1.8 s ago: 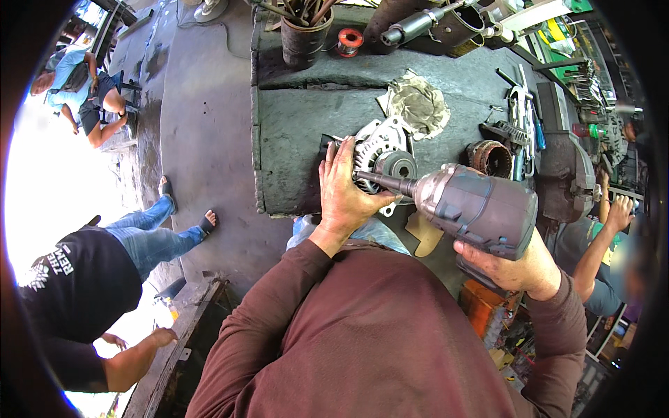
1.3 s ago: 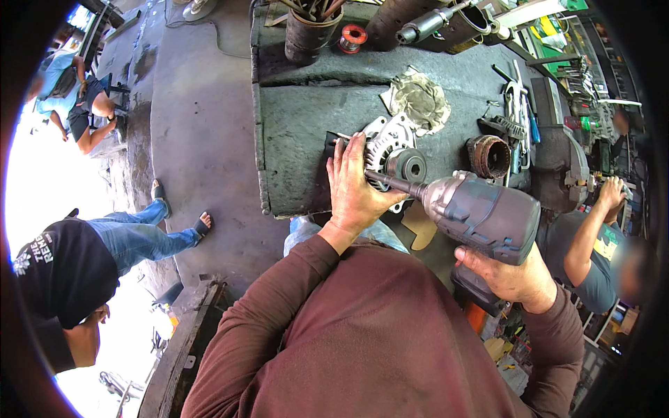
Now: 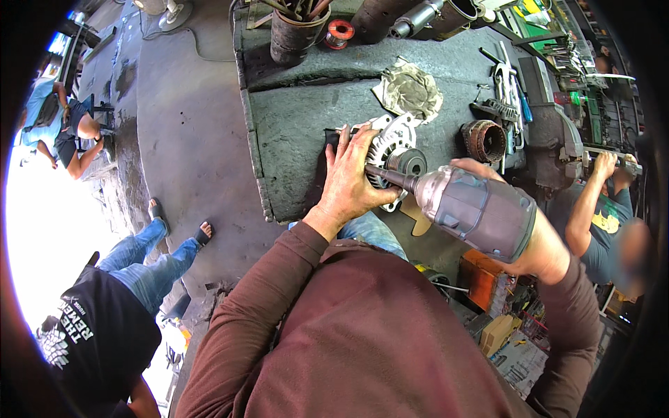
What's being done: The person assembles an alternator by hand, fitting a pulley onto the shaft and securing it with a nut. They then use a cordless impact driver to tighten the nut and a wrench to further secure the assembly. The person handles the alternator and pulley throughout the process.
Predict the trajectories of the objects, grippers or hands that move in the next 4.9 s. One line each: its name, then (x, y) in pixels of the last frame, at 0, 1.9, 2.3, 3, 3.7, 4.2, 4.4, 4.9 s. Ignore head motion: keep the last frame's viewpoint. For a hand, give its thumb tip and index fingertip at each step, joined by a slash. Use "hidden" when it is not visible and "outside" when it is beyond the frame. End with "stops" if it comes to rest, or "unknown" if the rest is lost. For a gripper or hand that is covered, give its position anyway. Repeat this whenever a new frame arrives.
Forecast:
cordless impact driver: (477, 211) (480, 258) (480, 252) (476, 266) (515, 182) (490, 155) (491, 159) (496, 163)
alternator front housing with rotor and black pulley: (398, 160) (387, 159) (389, 156) (385, 158) (384, 160) (379, 161) (383, 164) (384, 167)
left hand: (394, 194)/(374, 130) (383, 190)/(363, 128) (380, 182)/(364, 125) (382, 189)/(360, 127) (373, 190)/(373, 157) (372, 192)/(365, 155) (385, 191)/(374, 153) (386, 197)/(383, 157)
right hand: (465, 246)/(450, 199) (461, 285)/(467, 259) (458, 278)/(464, 248) (463, 290)/(464, 246) (496, 183)/(506, 164) (469, 150)/(477, 136) (472, 154)/(479, 140) (476, 160)/(484, 145)

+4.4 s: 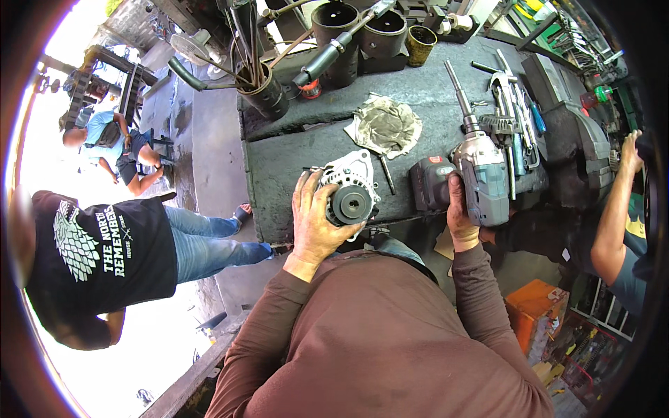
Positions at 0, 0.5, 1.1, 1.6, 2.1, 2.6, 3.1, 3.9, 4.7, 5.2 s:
cordless impact driver: (474, 180) (476, 182) (474, 180) (473, 307) (424, 310) (408, 303) (409, 298) (406, 308) (523, 195) (475, 83)
alternator front housing with rotor and black pulley: (348, 195) (352, 198) (351, 200) (355, 203) (360, 200) (362, 202) (362, 203) (362, 201) (351, 202) (345, 205)
left hand: (355, 221)/(335, 186) (359, 227)/(346, 189) (355, 224)/(345, 186) (344, 240)/(348, 186) (350, 238)/(353, 186) (351, 238)/(354, 188) (352, 236)/(355, 188) (350, 235)/(354, 186) (343, 236)/(343, 188) (340, 241)/(337, 191)
right hand: (447, 177)/(457, 160) (451, 182)/(460, 165) (447, 178)/(453, 161) (451, 313)/(453, 288) (404, 322)/(411, 302) (400, 330)/(402, 294) (403, 325)/(399, 297) (400, 327)/(399, 302) (486, 196)/(495, 171) (447, 80)/(459, 75)

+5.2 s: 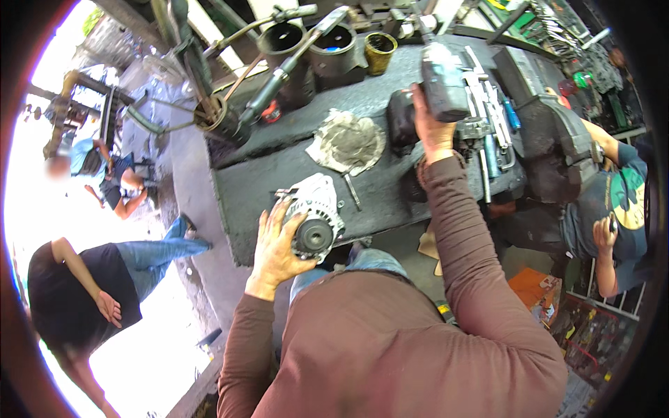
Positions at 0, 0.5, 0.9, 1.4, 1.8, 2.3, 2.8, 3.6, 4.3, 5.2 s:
alternator front housing with rotor and black pulley: (313, 226) (319, 223) (323, 221) (322, 222) (315, 222) (321, 221) (320, 220) (314, 210) (320, 221) (315, 225)
left hand: (312, 260)/(303, 213) (320, 256)/(295, 209) (326, 250)/(291, 210) (320, 253)/(290, 209) (317, 252)/(286, 207) (320, 253)/(289, 207) (300, 249)/(291, 206) (313, 258)/(293, 208) (322, 254)/(290, 205) (275, 209)/(315, 220)
right hand: (407, 89)/(421, 81) (342, 201)/(348, 193) (317, 200)/(325, 191) (397, 211)/(384, 211) (339, 213)/(350, 223) (385, 255)/(377, 249) (321, 256)/(333, 262) (300, 240)/(297, 228) (331, 202)/(337, 190) (322, 184)/(327, 175)

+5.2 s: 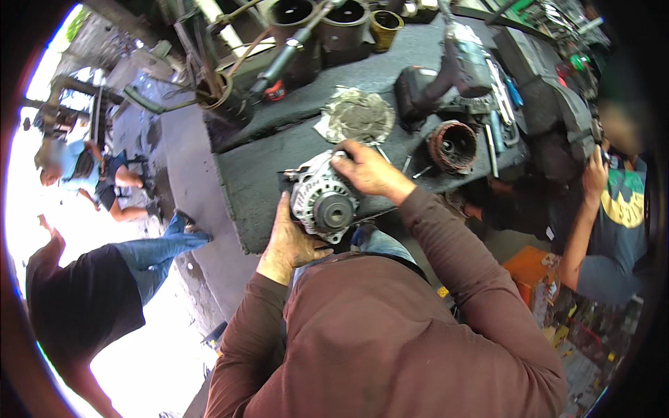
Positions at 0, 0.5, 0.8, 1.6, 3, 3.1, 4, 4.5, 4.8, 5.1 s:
alternator front housing with rotor and black pulley: (326, 205) (321, 212) (317, 202) (309, 212) (319, 203) (317, 203) (324, 207) (329, 208) (325, 211) (323, 214)
silver alternator rear housing with copper stator: (315, 175) (301, 176) (301, 171) (291, 184) (324, 167) (323, 167) (324, 169) (326, 170) (326, 174) (323, 175)
claw hammer with blue handle: hidden (488, 90) (488, 90) (471, 68) (412, 184) (412, 174) (403, 167) (405, 162) (399, 181) (399, 184)
left hand: (283, 191)/(324, 200) (285, 197)/(298, 191) (295, 187)/(289, 176) (298, 202)/(275, 192) (330, 184)/(309, 159) (326, 184)/(300, 158) (331, 188)/(296, 157) (333, 187)/(295, 159) (333, 193)/(293, 159) (334, 197)/(294, 163)
right hand: (331, 161)/(335, 153) (345, 182)/(345, 166) (339, 189)/(337, 180) (459, 74)/(463, 72) (401, 190)/(407, 197) (402, 181)/(407, 192) (393, 176)/(398, 185) (394, 176)/(399, 181) (392, 194)/(400, 196) (391, 194)/(398, 199)

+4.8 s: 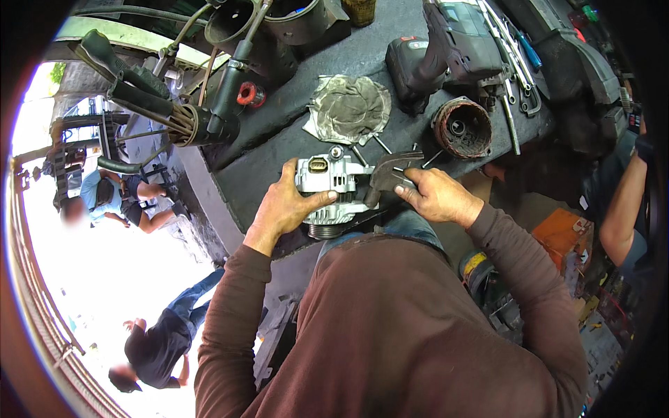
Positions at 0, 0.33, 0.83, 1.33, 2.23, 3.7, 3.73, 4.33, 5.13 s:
alternator front housing with rotor and black pulley: (330, 214) (329, 217) (328, 215) (331, 214) (334, 220) (344, 223) (345, 228) (346, 223) (344, 213)
silver alternator rear housing with copper stator: (326, 175) (328, 175) (331, 172) (332, 171) (340, 176) (352, 173) (355, 178) (357, 174) (349, 183)
claw hammer with blue handle: (403, 179) (402, 183) (410, 157) (417, 149) (403, 185) (404, 180) (407, 201) (410, 181) (364, 98)
left hand: (335, 196)/(292, 162) (336, 200)/(293, 166) (335, 200)/(295, 164) (336, 198)/(294, 164) (342, 201)/(300, 164) (352, 210)/(303, 170) (352, 211)/(304, 171) (353, 205)/(304, 167) (351, 196)/(326, 158)
right hand: (398, 191)/(409, 190) (397, 192)/(408, 193) (399, 171)/(403, 174) (406, 152)/(407, 155) (398, 202)/(411, 198) (409, 195)/(419, 194) (405, 208)/(418, 205) (407, 194)/(414, 193) (376, 114)/(374, 99)

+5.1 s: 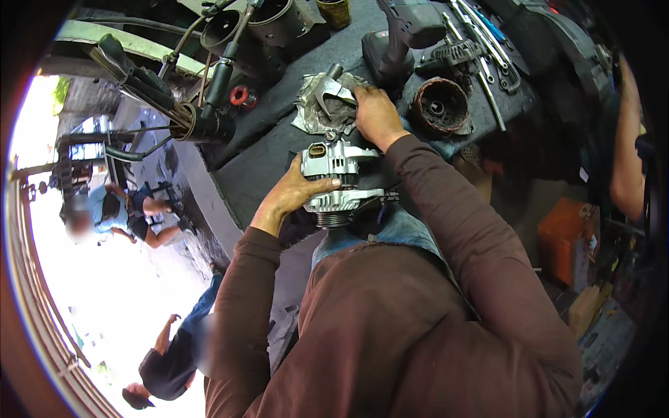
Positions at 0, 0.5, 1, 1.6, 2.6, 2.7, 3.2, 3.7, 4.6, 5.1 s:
alternator front housing with rotor and black pulley: (337, 203) (344, 191) (344, 187) (347, 227) (464, 223) (470, 222) (516, 221) (589, 169) (596, 98) (572, 78)
silver alternator rear housing with copper stator: (330, 161) (326, 165) (329, 165) (332, 173) (323, 174) stops
claw hammer with blue handle: (347, 94) (376, 113) stops
left hand: (340, 184)/(317, 153) (348, 172)/(342, 157) (345, 166)/(342, 159) (343, 158)/(340, 159) (288, 170)/(315, 166) (284, 173)/(315, 179) (280, 183)/(299, 187) (413, 219)/(401, 202) (586, 128)/(587, 58) (554, 43)/(556, 55)
right hand: (359, 107)/(357, 94) (331, 213)/(334, 217) (325, 203)/(325, 206) (338, 248)/(343, 240) (464, 246)/(456, 233) (471, 245)/(462, 233) (515, 245)/(505, 225) (590, 206)/(578, 174) (604, 127)/(609, 120) (592, 90)/(590, 68)

